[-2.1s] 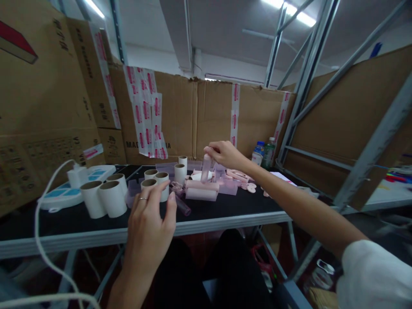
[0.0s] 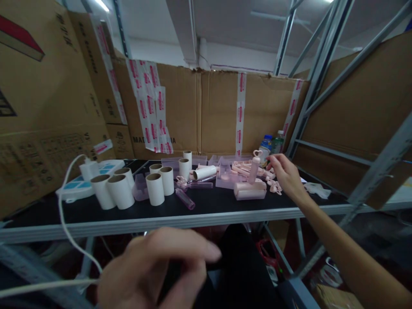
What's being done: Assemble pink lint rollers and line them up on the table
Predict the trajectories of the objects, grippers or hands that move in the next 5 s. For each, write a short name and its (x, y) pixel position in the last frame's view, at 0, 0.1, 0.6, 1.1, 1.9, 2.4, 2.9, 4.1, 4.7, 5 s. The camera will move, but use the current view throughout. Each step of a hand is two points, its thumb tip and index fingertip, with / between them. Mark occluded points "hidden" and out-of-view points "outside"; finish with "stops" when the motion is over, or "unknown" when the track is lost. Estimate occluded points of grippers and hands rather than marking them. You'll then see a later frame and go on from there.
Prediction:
white adhesive paper roll: (155, 189) (155, 189) (154, 187) (152, 183) (148, 182) (169, 186) (210, 202) (219, 210) (199, 200) (197, 198)
small round pink end cap: hidden hidden hidden hidden hidden hidden (282, 165) (238, 205) (204, 181) (200, 178)
left hand: (193, 227)/(191, 228) (184, 208)/(183, 210) (159, 184)/(142, 182) (161, 182)/(148, 188) (155, 181)/(138, 184) (175, 183)/(163, 186) (216, 207)/(211, 193) (219, 216)/(225, 198) (208, 201)/(205, 181) (206, 196)/(201, 178)
right hand: (271, 159)/(266, 162) (266, 167)/(264, 167) (284, 184)/(282, 179) (292, 188)/(292, 184) (257, 180)/(257, 178) (254, 180)/(256, 178) (284, 174)/(282, 161) (239, 217)/(233, 197) (281, 170)/(277, 170) (268, 177)/(273, 177)

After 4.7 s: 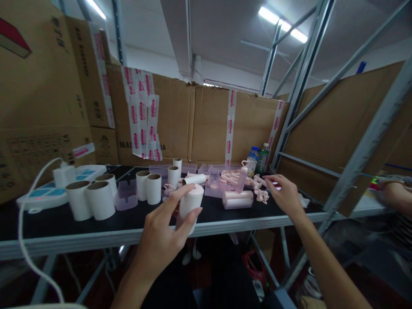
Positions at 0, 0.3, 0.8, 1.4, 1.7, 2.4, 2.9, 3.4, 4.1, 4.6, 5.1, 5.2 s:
white adhesive paper roll: (190, 207) (188, 206) (186, 204) (183, 204) (172, 198) (195, 207) (206, 215) (217, 226) (182, 212) (182, 211) (186, 213) (188, 213)
small round pink end cap: (195, 189) (191, 187) (189, 185) (182, 185) (155, 185) (183, 187) (200, 188) (220, 196) hidden hidden hidden hidden
small round pink end cap: hidden hidden hidden hidden (261, 173) (216, 215) (211, 241) (214, 255) (179, 237) (179, 238) (183, 240) (186, 238)
pink roller frame: hidden hidden hidden hidden hidden hidden hidden hidden hidden hidden (276, 161) (290, 170)
left hand: (198, 209)/(196, 189) (196, 204)/(192, 186) (194, 205)/(188, 185) (191, 202)/(181, 183) (176, 192)/(153, 183) (191, 196)/(176, 199) (208, 202)/(199, 196) (224, 213)/(213, 195) (186, 200)/(184, 184) (186, 200)/(184, 184) (189, 201)/(187, 186) (191, 201)/(189, 187)
right hand: (267, 181)/(263, 181) (256, 188)/(260, 187) (255, 188)/(258, 185) (254, 185)/(256, 183) (260, 171)/(263, 171) (218, 224)/(219, 210) (200, 250)/(225, 198) (203, 256)/(228, 192) (245, 163)/(246, 164) unknown

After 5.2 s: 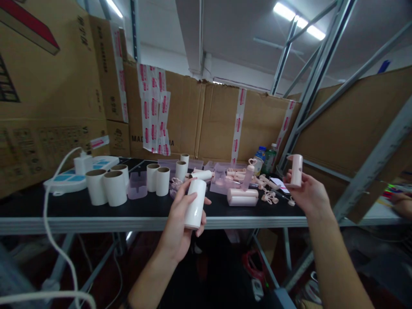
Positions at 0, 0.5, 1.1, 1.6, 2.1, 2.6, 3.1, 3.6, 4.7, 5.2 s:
white adhesive paper roll: (195, 203) (210, 209) (222, 218) (231, 224) (238, 228) (244, 229) (247, 234) (246, 238) (163, 194) (180, 196)
small round pink end cap: (192, 227) (210, 234) hidden hidden hidden hidden hidden hidden hidden hidden
pink roller frame: (297, 170) (291, 211) (237, 223) (242, 225) (252, 239) (259, 240) (257, 239) (258, 243) (175, 192) (193, 196)
translucent purple tube handle: (181, 198) (181, 198) (181, 198) (181, 198) (181, 198) (181, 198) (181, 198) (181, 198) hidden (232, 203)
left hand: (199, 193)/(196, 180) (213, 198)/(207, 186) (219, 205)/(213, 194) (236, 211)/(224, 196) (250, 219)/(234, 197) (256, 227)/(246, 205) (254, 233)/(242, 198) (253, 235)/(241, 198) (165, 185)/(174, 176) (193, 188)/(187, 185)
right hand: (298, 167)/(292, 170) (292, 194)/(276, 208) (242, 211)/(226, 209) (248, 215)/(238, 205) (254, 203)/(243, 211) (263, 204)/(251, 217) (268, 208)/(254, 205) (270, 212)/(251, 204) (182, 206)/(185, 203) (239, 209)/(235, 201)

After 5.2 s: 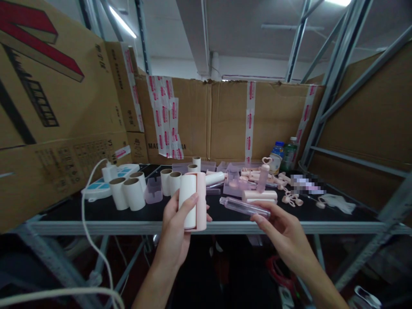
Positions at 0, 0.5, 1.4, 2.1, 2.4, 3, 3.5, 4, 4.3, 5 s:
white adhesive paper roll: (188, 202) (198, 206) (208, 212) (205, 242) (204, 256) (179, 218) (190, 223) (200, 230) (197, 240) (196, 247)
pink roller frame: (202, 202) (211, 207) (220, 215) (220, 211) (212, 252) (185, 210) (199, 213) (211, 219) (209, 226) (208, 230)
translucent purple tube handle: (245, 208) (243, 212) (253, 221) (236, 227) (207, 204) (212, 201) (236, 223) (253, 233) (256, 240) (255, 239)
pink heart-loop cap: hidden hidden hidden hidden hidden (287, 197) (276, 213) (266, 231) (267, 238) (266, 238)
left hand: (199, 194)/(195, 190) (210, 199)/(206, 197) (225, 209)/(217, 195) (238, 236)/(244, 227) (219, 210)/(213, 215) (217, 208)/(218, 201) (239, 230)/(239, 224) (256, 243)/(253, 240) (264, 250)/(254, 246) (262, 250)/(254, 249)
right hand: (252, 214)/(248, 205) (251, 221)/(246, 209) (256, 227)/(255, 224) (232, 231)/(237, 233) (275, 204)/(272, 212) (288, 201)/(290, 203) (283, 211)/(283, 226) (262, 220)/(267, 240) (264, 223)/(266, 237) (264, 225)/(261, 223)

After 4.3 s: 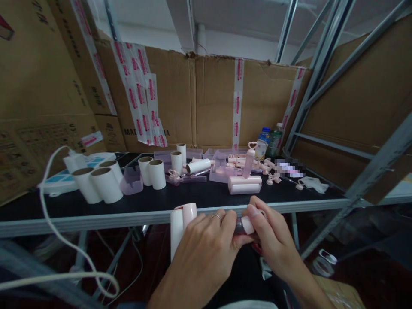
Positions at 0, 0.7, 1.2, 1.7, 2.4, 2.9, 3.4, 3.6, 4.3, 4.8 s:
white adhesive paper roll: (176, 232) (176, 238) (146, 222) (166, 245) (166, 228) (188, 211) (208, 217) (220, 223) (219, 224) (205, 188)
pink roller frame: (190, 215) (189, 220) (155, 210) (163, 229) (152, 216) (172, 209) (193, 214) (205, 219) (207, 213) (205, 179)
translucent purple tube handle: (238, 227) (238, 225) (192, 198) (155, 200) (132, 194) (145, 198) (164, 201) (176, 208) (187, 195) (204, 164)
pink heart-loop cap: (249, 223) (248, 223) (205, 183) (147, 165) (94, 165) (106, 191) (123, 192) (141, 197) (157, 175) (204, 148)
translucent pink roller cover: (220, 175) (220, 175) (220, 175) (216, 170) (263, 185) (244, 208) (232, 222) (236, 225) (222, 223) (206, 186)
left hand: (246, 235)/(236, 232) (244, 234)/(236, 234) (200, 201)/(201, 205) (176, 191)/(163, 185) (140, 175)/(137, 179) (145, 185)/(146, 190) (164, 189)/(161, 195) (177, 194)/(171, 200) (186, 185)/(182, 188) (212, 164)/(207, 158)
right hand: (246, 209)/(248, 222) (247, 211)/(244, 209) (224, 177)/(223, 178) (212, 173)/(215, 172) (278, 162)/(249, 157) (253, 185)/(232, 188) (234, 194)/(227, 192) (234, 198)/(229, 196) (246, 191)/(237, 190) (254, 188)/(255, 174)

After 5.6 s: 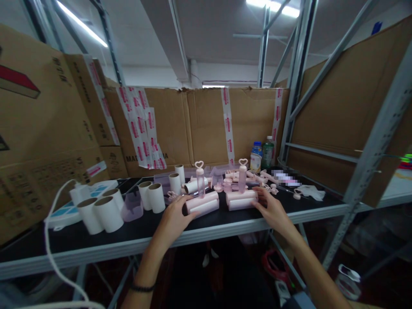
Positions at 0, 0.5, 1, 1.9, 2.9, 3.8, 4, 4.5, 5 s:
assembled pink lint roller with heart top: (242, 198) (240, 198) (213, 201) stops
white adhesive paper roll: (203, 207) (209, 207) (178, 212) stops
pink roller frame: (202, 199) (208, 199) (178, 204) stops
translucent purple tube handle: (201, 185) (207, 185) (177, 187) stops
pink heart-loop cap: (200, 168) (206, 167) (175, 170) stops
translucent pink roller cover: (205, 206) (210, 206) (175, 212) stops
white adhesive paper roll: (157, 198) (157, 198) (155, 194) (155, 206) (154, 209) (207, 224) (209, 225) (209, 228) (195, 226)
small round pink end cap: hidden hidden hidden hidden (249, 195) (234, 200) (220, 216) (219, 218) (190, 203)
left hand: (197, 210)/(196, 200) (202, 209)/(203, 196) (171, 190)/(163, 187) (158, 194)/(151, 195) (157, 201)/(150, 198) (214, 232)/(209, 208) (216, 232)/(212, 206) (219, 233)/(219, 210) (196, 213)/(191, 201)
right hand: (253, 202)/(252, 190) (250, 202)/(250, 189) (258, 194)/(259, 184) (264, 194)/(259, 186) (251, 196)/(248, 193) (239, 207)/(236, 197) (225, 223)/(219, 213) (224, 233)/(214, 214) (248, 196)/(245, 193)

